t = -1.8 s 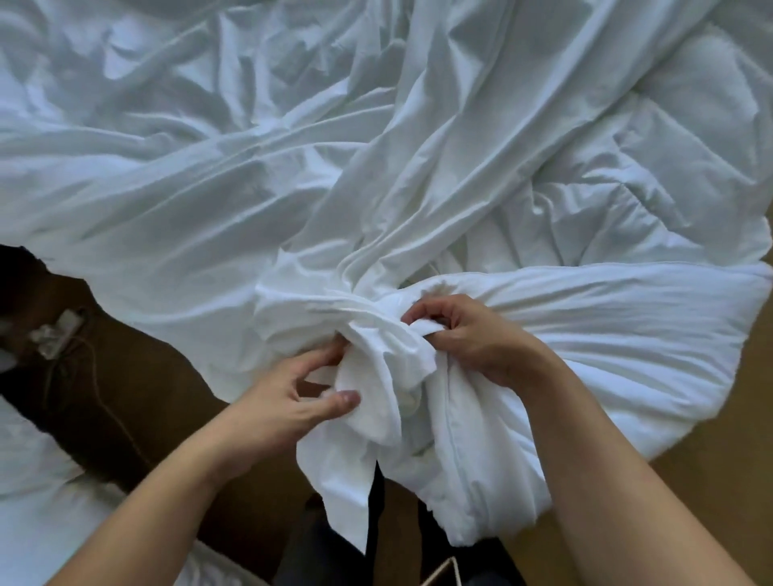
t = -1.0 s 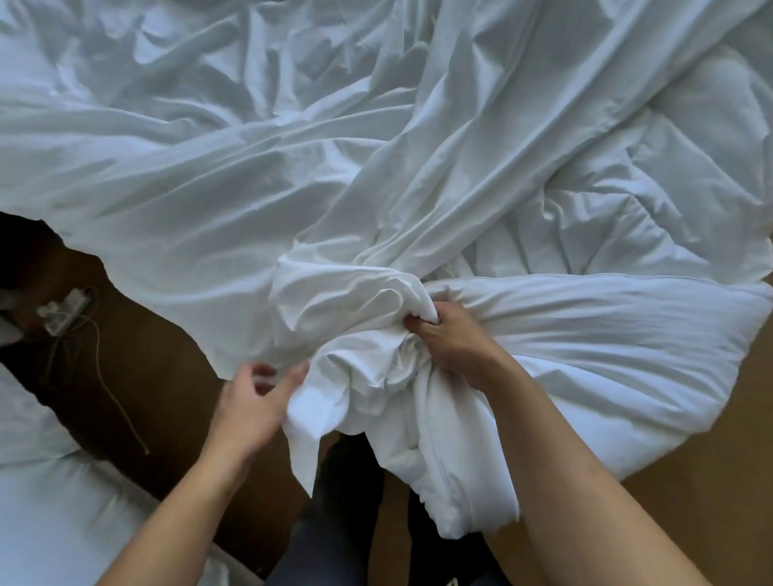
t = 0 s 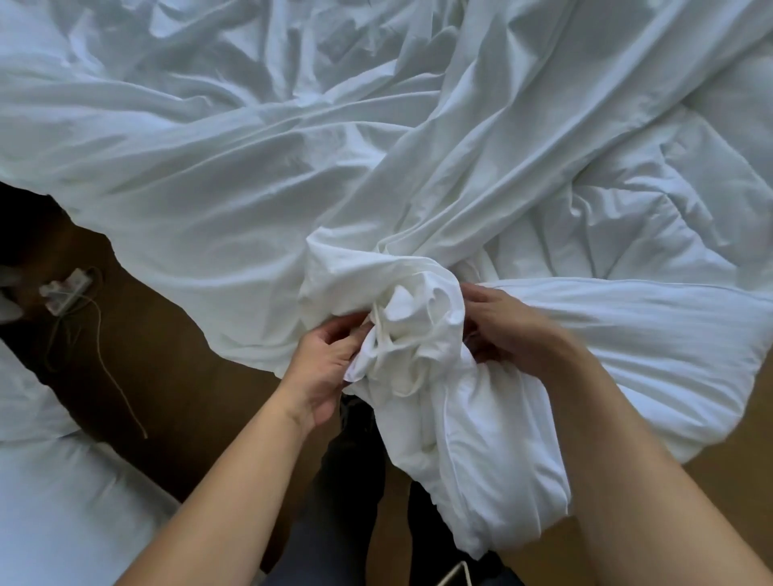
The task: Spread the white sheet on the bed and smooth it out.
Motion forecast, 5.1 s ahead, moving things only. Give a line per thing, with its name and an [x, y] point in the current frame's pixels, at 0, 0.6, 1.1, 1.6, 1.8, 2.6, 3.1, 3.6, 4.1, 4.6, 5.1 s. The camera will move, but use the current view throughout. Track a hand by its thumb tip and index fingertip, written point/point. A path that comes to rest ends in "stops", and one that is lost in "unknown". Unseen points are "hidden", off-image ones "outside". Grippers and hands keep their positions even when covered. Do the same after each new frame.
white sheet (duvet cover): [332, 163] [329, 170] [342, 165] [353, 175] [353, 176] [357, 188] [342, 195] [349, 189] [419, 142] [420, 104] [455, 86]
white quilted duvet: [610, 302] [610, 298] [616, 298] [628, 305] [629, 309] [623, 316] [613, 326] [615, 324] [656, 330] [603, 341] [596, 331]
left hand: [378, 317]/[381, 310] [400, 322]/[392, 301] [426, 337]/[415, 308] [436, 344]/[419, 313] [439, 352]/[422, 318] [428, 355]/[422, 339] [397, 370]/[387, 353] [360, 345]/[399, 321] [441, 354]/[460, 345] [426, 313]/[436, 324] [428, 298]/[439, 315]
right hand: [445, 309]/[423, 296] [405, 351]/[396, 348] [429, 355]/[425, 356] [445, 325]/[427, 335] [462, 342]/[442, 344] [457, 319]/[439, 320] [456, 360]/[445, 352] [402, 342]/[388, 338] [438, 345]/[428, 343] [402, 348]/[414, 328] [445, 338]/[441, 317]

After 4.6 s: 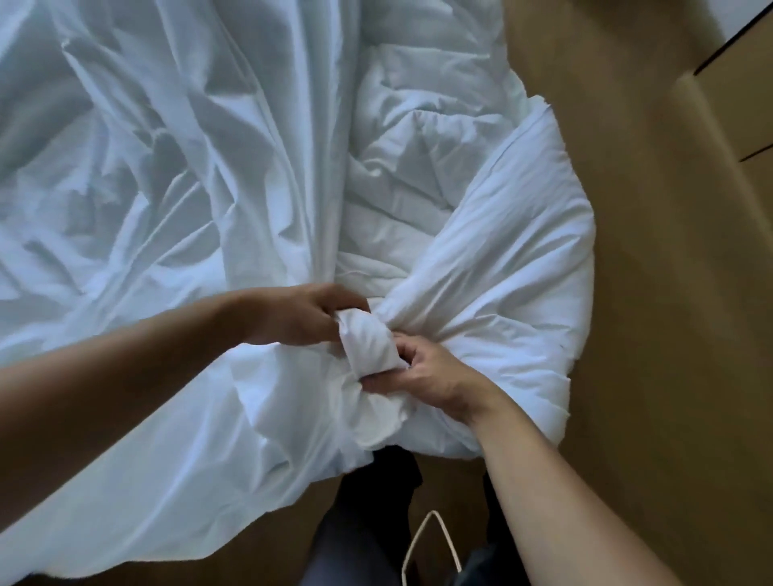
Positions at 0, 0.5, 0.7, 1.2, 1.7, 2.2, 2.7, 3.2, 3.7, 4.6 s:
white sheet (duvet cover): [181, 217] [196, 180] [201, 175] [197, 161] [217, 155] [219, 163] [216, 157] [182, 181] [176, 219] [165, 256]
white quilted duvet: [471, 242] [460, 241] [459, 239] [452, 234] [453, 232] [457, 229] [463, 228] [452, 241] [460, 259] [455, 262]
left hand: [349, 346]/[363, 347] [341, 333]/[362, 335] [347, 313]/[380, 320] [341, 325]/[361, 346] [351, 333]/[366, 350] [403, 328]/[404, 321] [360, 326]/[388, 336] [340, 390]/[359, 368] [322, 414]/[332, 393] [333, 382]/[346, 378]
right hand: [360, 387]/[356, 362] [380, 347]/[364, 335] [373, 348]/[362, 332] [376, 330]/[363, 338] [379, 346]/[371, 334] [381, 334]/[374, 310] [389, 343]/[374, 320] [374, 365]/[366, 358] [373, 379]/[374, 372] [398, 305]/[406, 331]

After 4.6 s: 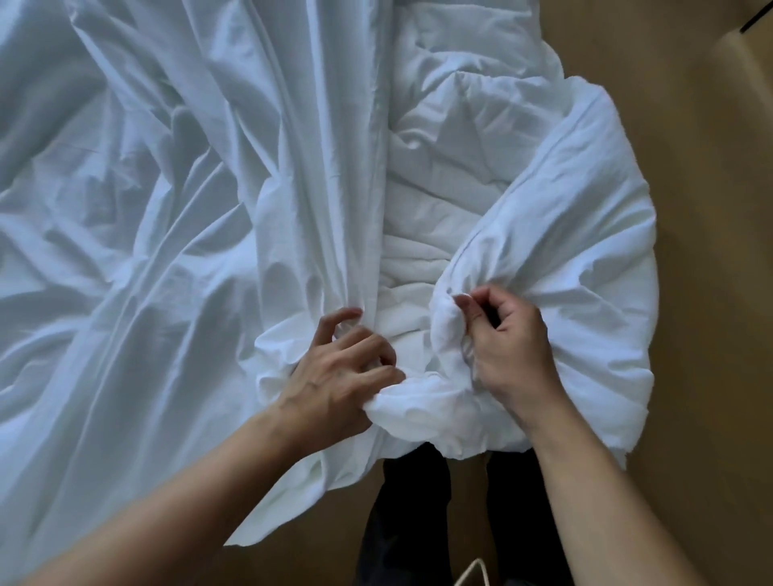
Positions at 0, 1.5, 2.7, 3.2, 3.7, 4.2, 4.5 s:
white sheet (duvet cover): [199, 242] [230, 240] [227, 224] [228, 271] [323, 357] [396, 294] [358, 294]
white quilted duvet: [519, 242] [528, 212] [594, 151] [638, 122] [724, 90] [684, 37] [690, 21]
left hand: [379, 375]/[393, 371] [419, 369]/[416, 364] [439, 414]/[438, 412] [504, 500]/[494, 477] outside outside outside
right hand: [454, 290]/[461, 319] [423, 372]/[435, 383] [538, 341]/[530, 353] [575, 367]/[546, 355] [641, 344]/[607, 328] [646, 296]/[642, 294] [663, 281]/[682, 252]

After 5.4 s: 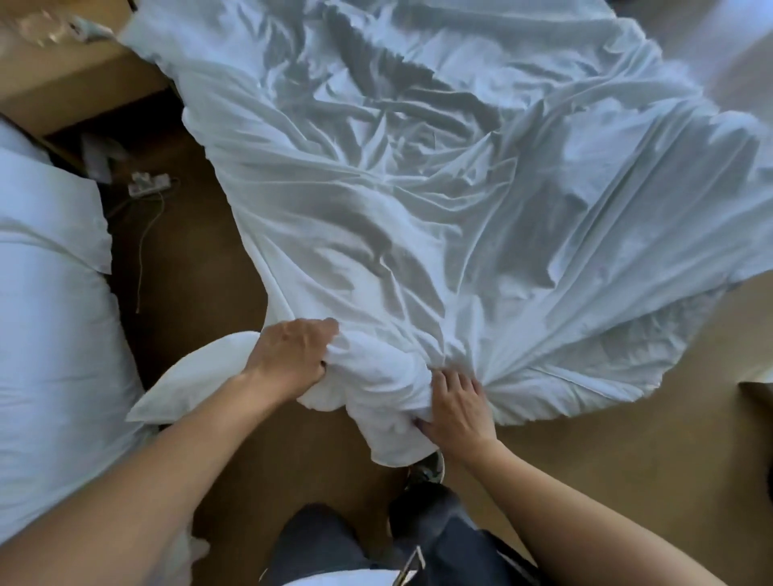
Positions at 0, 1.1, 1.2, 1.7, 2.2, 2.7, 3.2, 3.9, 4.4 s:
white sheet (duvet cover): [447, 181] [475, 35] [485, 30] [435, 19] [424, 35] [423, 39] [412, 37] [425, 41] [430, 71]
white quilted duvet: [592, 369] [449, 217] [437, 228] [400, 170] [438, 126] [428, 148] hidden hidden hidden
left hand: [313, 351]/[324, 341] [361, 141]/[352, 125] [373, 108]/[365, 91] [389, 198]/[388, 198] [422, 151]/[421, 145] [373, 150]/[365, 154] [371, 167]/[364, 185] [343, 209]/[371, 205] [352, 262]/[377, 290]
right hand: [416, 429]/[439, 380] [462, 165]/[466, 96] [426, 188]/[447, 90] [464, 58]/[469, 50] [455, 124]/[456, 91] [456, 158]/[426, 115] [366, 157]/[368, 121] [436, 114]/[416, 95] [442, 141]/[419, 126]

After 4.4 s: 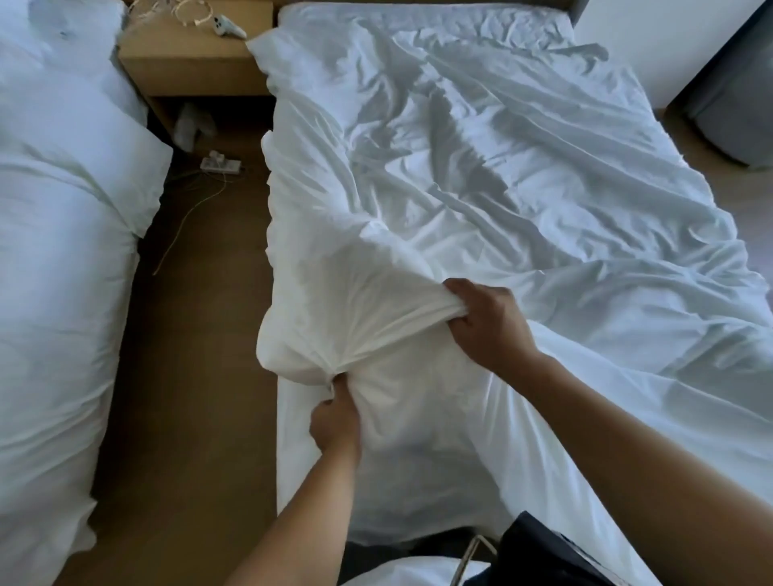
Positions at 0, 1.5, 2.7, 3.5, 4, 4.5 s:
white sheet (duvet cover): [483, 230] [607, 313] outside outside [646, 303] [707, 268]
left hand: [333, 368]/[347, 401] [577, 473]/[569, 371] outside [323, 357]/[327, 277] [584, 499]/[544, 393] [760, 362]/[727, 342]
right hand: [460, 314]/[445, 286] [645, 384]/[639, 344] outside outside [745, 411]/[714, 387] outside

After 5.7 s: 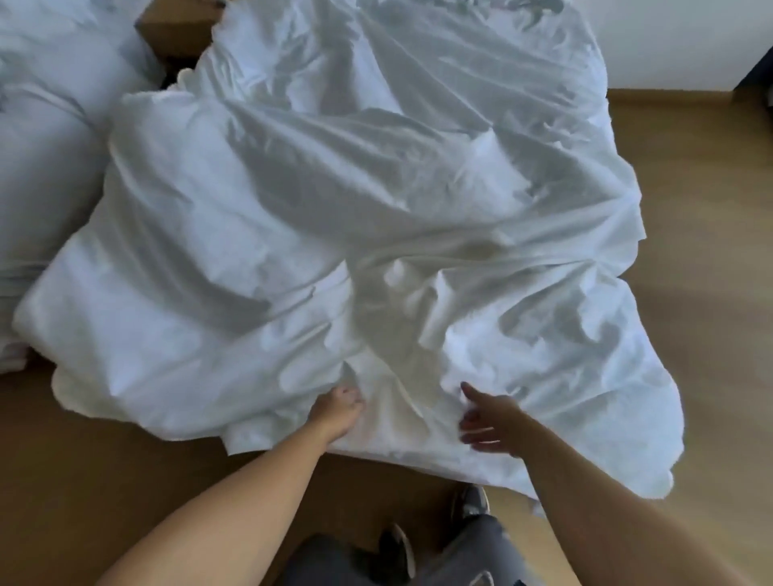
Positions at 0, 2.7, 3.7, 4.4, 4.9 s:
white sheet (duvet cover): [362, 230] [279, 251] [161, 164] [142, 115] [191, 84]
left hand: [365, 401]/[350, 388] [283, 363]/[289, 356] [81, 232]/[121, 223] outside/[36, 177] outside/[42, 113]
right hand: [461, 386]/[470, 426] [321, 300]/[315, 300] [259, 251]/[252, 228] [194, 222]/[197, 217] [215, 170]/[226, 155]

